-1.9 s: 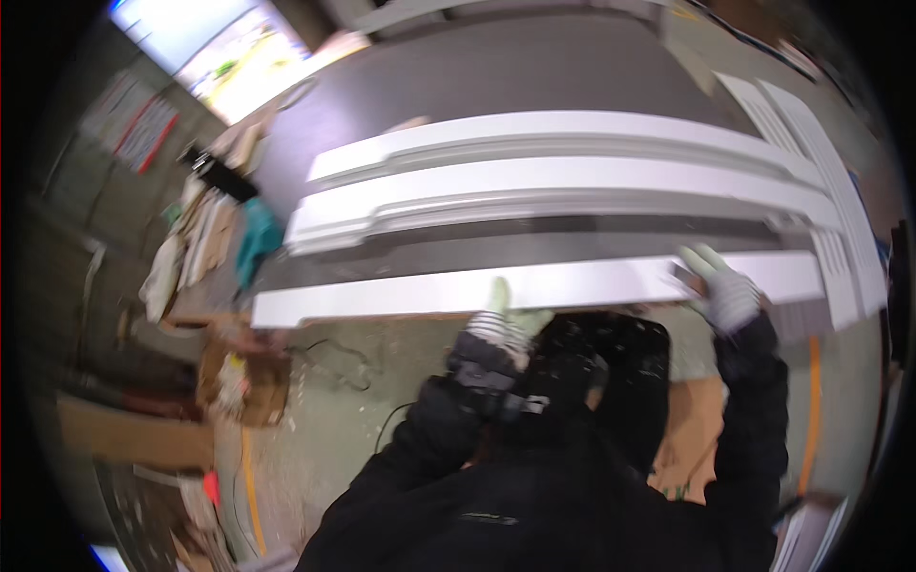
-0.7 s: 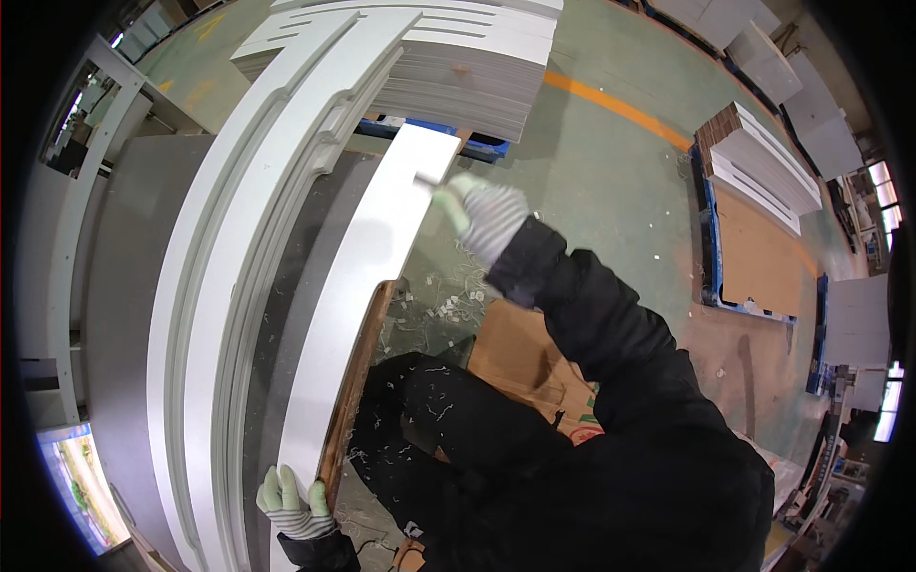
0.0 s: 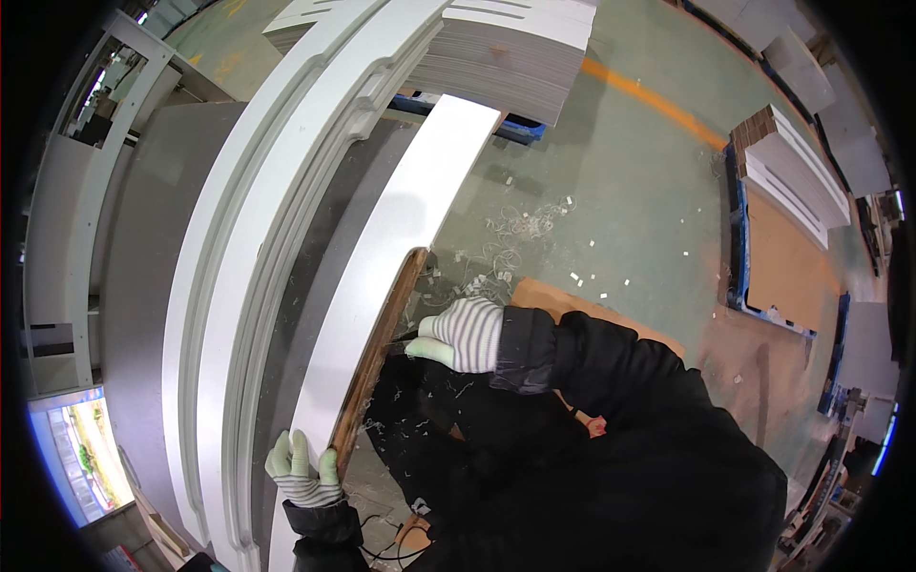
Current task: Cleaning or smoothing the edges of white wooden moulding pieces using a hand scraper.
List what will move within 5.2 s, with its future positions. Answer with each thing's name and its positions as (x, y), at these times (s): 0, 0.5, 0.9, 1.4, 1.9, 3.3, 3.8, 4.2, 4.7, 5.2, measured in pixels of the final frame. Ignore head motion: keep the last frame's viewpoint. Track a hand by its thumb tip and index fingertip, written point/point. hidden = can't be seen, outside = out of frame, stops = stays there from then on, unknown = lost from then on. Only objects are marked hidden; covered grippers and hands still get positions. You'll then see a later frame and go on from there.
small metal hand scraper: (411, 335) (428, 255) (464, 221) (465, 237) (408, 287) (424, 226) (400, 253) (360, 384) (353, 425) (360, 423)
long white notched moulding board: (341, 336) (352, 333) (355, 333) (354, 332) (357, 322) (374, 296) (358, 314) (370, 284) (362, 293) (359, 294)
left hand: (330, 454)/(296, 435) (347, 437)/(306, 414) (350, 437)/(304, 413) (351, 437)/(304, 413) (346, 436)/(304, 409) (347, 472)/(302, 449) (345, 484)/(295, 463) (379, 439)/(310, 395) (368, 442)/(306, 405) (363, 476)/(315, 445)
right hand: (417, 344)/(435, 337) (433, 281)/(436, 270) (461, 245)/(464, 235) (460, 249)/(461, 237) (437, 303)/(434, 288) (418, 236)/(435, 265) (399, 250)/(410, 289) (362, 395)/(367, 380) (358, 433)/(376, 424) (361, 431)/(390, 419)

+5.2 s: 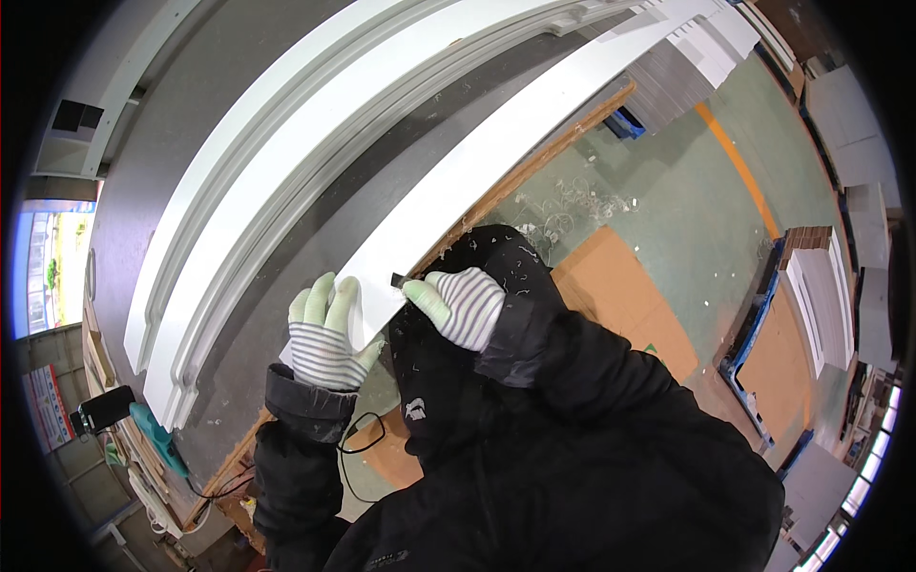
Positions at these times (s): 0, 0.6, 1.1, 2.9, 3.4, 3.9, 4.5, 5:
small metal hand scraper: (402, 283) (414, 275) (412, 289) (348, 380) (344, 380) (420, 285) (378, 332) (389, 331)
left hand: (371, 345)/(346, 283) (357, 349)/(333, 293) (360, 345)/(335, 288) (359, 278)/(338, 273) (336, 261)/(330, 276) (335, 293)/(343, 271) (354, 267)/(343, 279) (346, 260)/(338, 271)
right hand: (407, 287)/(429, 295) (416, 282)/(434, 289) (418, 296)/(448, 292) (362, 386)/(363, 376) (351, 392)/(366, 384) (427, 302)/(441, 297) (387, 347)/(395, 338) (393, 340)/(392, 326)

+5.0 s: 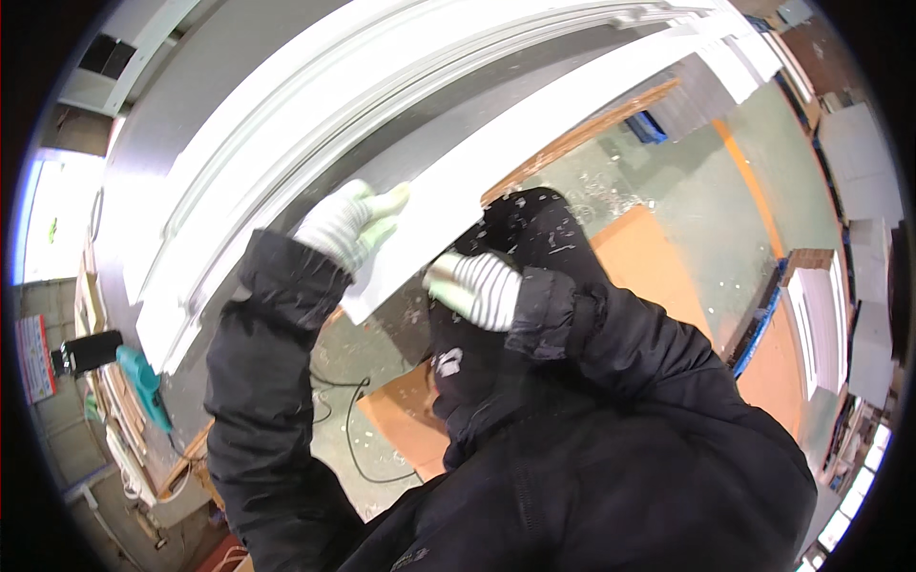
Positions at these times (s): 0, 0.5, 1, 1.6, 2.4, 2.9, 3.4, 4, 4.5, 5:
small metal hand scraper: (431, 273) (556, 131) (530, 151) (589, 120) (689, 117) (683, 180) (676, 205) (656, 205) (652, 181) (674, 83)
long white notched moulding board: (551, 112) (538, 119) (467, 152) (463, 153) (464, 163) outside outside outside stops
long white notched moulding board: (326, 83) (326, 83) (326, 83) (326, 83) (326, 83) (326, 83) (326, 83) (316, 7) (417, 169) (464, 146)
left hand: (400, 190)/(388, 203) (383, 312)/(363, 233) (343, 337)/(292, 269) (342, 313)/(311, 267) (377, 288)/(343, 238) (380, 78)/(359, 21) (376, 53)/(348, 12) (213, 135)/(162, 94) (367, 279)/(325, 220) (452, 218)/(434, 161)
right hand: (436, 281)/(433, 270) (552, 146)/(565, 166) (544, 165)/(548, 171) (591, 133)/(598, 150) (686, 125)/(684, 134) (681, 189)/(673, 198) (671, 218)/(661, 233) (655, 217)/(650, 216) (652, 193)/(649, 186) (680, 92)/(677, 112)

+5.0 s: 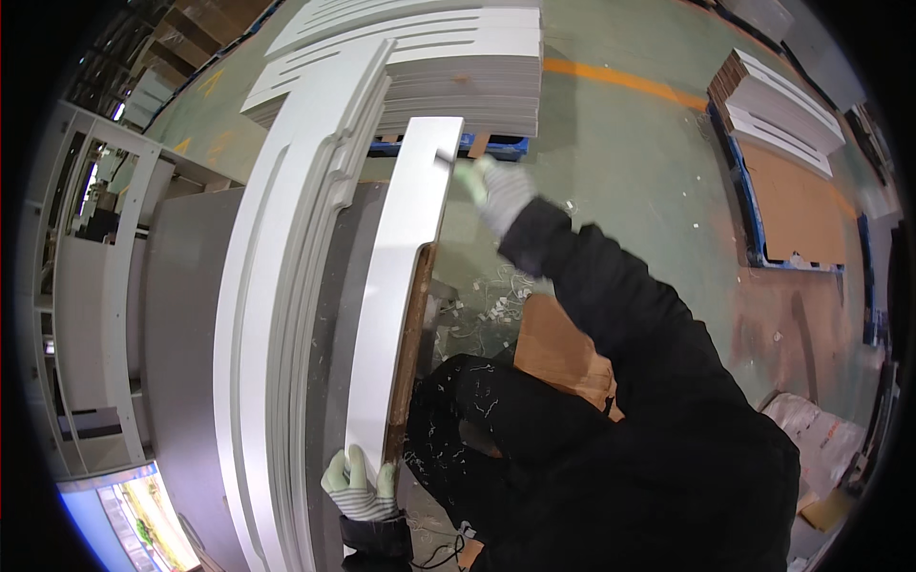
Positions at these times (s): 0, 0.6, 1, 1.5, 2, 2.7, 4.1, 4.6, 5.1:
small metal hand scraper: (449, 163) (483, 97) (438, 332) (452, 182) (430, 243) (474, 238) (401, 343) (399, 325) (405, 327)
long white notched moulding board: (374, 372) (377, 368) (372, 371) (374, 367) (372, 368) (372, 370) (376, 348) stops
left hand: (392, 467)/(349, 447) (394, 473)/(353, 453) (393, 469)/(351, 450) (391, 465)/(352, 446) (392, 464)/(354, 445) (394, 464)/(354, 445) (395, 474)/(359, 459) (400, 486)/(352, 472) (406, 489)/(359, 480)
right hand: (458, 172)/(481, 180) (488, 98)/(499, 121) (448, 293)/(462, 289) (455, 215)/(463, 236) (444, 273)/(449, 262) (464, 258)/(467, 243) (409, 355)/(434, 352) (402, 335)/(421, 342) (411, 343)/(436, 342)

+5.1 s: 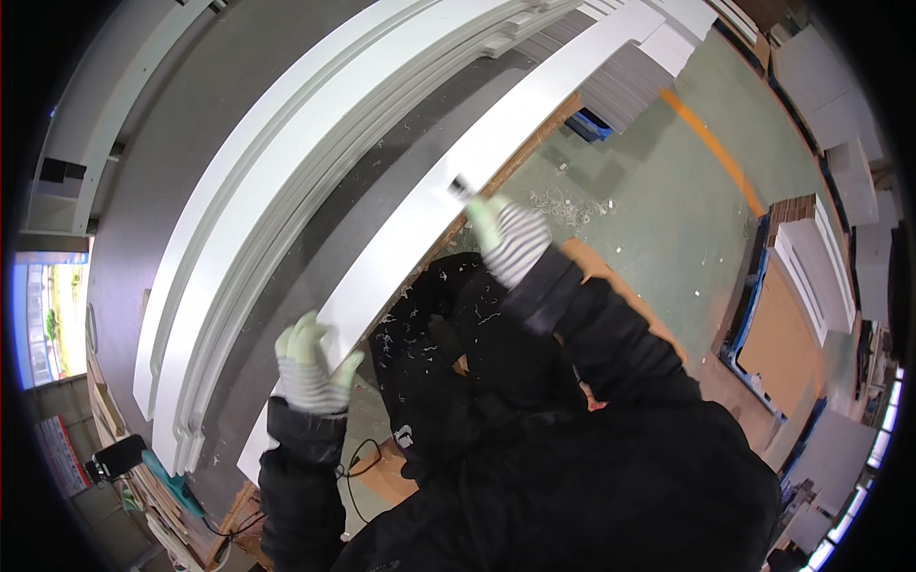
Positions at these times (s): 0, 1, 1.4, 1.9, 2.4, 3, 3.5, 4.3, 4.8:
small metal hand scraper: (464, 190) (427, 231) (403, 261) (387, 336) (395, 302) (362, 361) (349, 424) hidden hidden
long white notched moulding board: (441, 190) (422, 203) (412, 209) (419, 200) (419, 202) (408, 203) (417, 203) (441, 202) (538, 209)
left hand: (361, 360)/(320, 325) (341, 402)/(309, 369) (342, 389)/(315, 357) (350, 370)/(324, 332) (333, 347)/(312, 333) (337, 315)/(326, 308) (336, 317)/(326, 309) (366, 420)/(336, 377) (422, 440)/(381, 403)
right hand: (467, 205)/(477, 223) (434, 246)/(448, 258) (400, 290)/(413, 291) (398, 330)/(422, 320) (407, 317)/(419, 322) (375, 375)/(390, 377) (352, 444)/(366, 430) (492, 196)/(473, 199) (646, 110)/(574, 72)

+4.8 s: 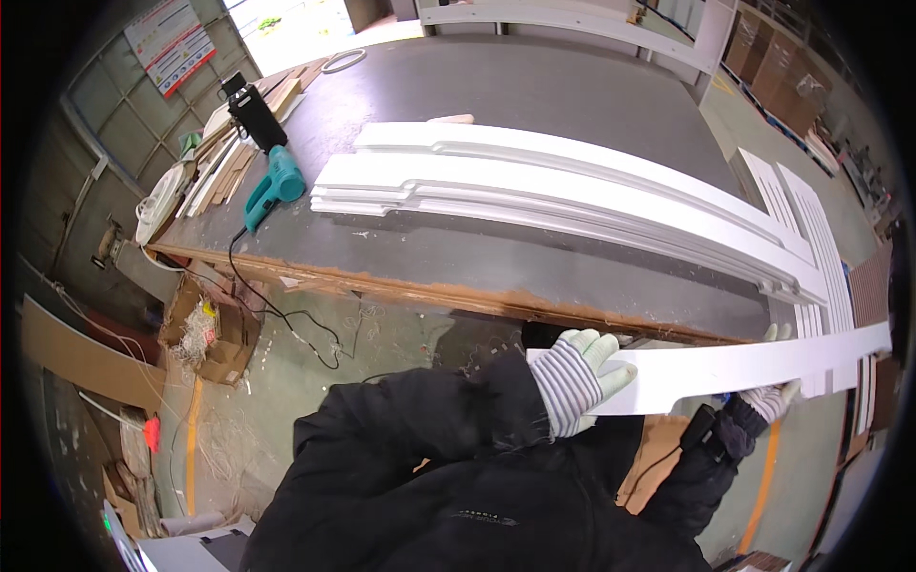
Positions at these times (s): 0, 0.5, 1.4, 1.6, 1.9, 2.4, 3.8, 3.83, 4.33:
small metal hand scraper: hidden (662, 362) (736, 345) (765, 346) (755, 343) (792, 366) (727, 362) (726, 360) (724, 351)
long white notched moulding board: (759, 363) (498, 208) (637, 299) (634, 297) (629, 300) (631, 298) (641, 306) stops
left hand: (594, 412)/(632, 364) (509, 222)/(543, 207) (558, 309)/(574, 276) (555, 310)/(574, 276) (551, 308)/(570, 273) (553, 308)/(573, 274) (567, 321)/(584, 283) stops
right hand: (800, 376)/(790, 336) (672, 338)/(686, 301) (741, 358)/(732, 363) (761, 352)/(751, 367) (762, 346)/(754, 360) (787, 363)/(773, 377) (712, 359)/(720, 355) (712, 359)/(720, 355) (720, 370)/(729, 363)

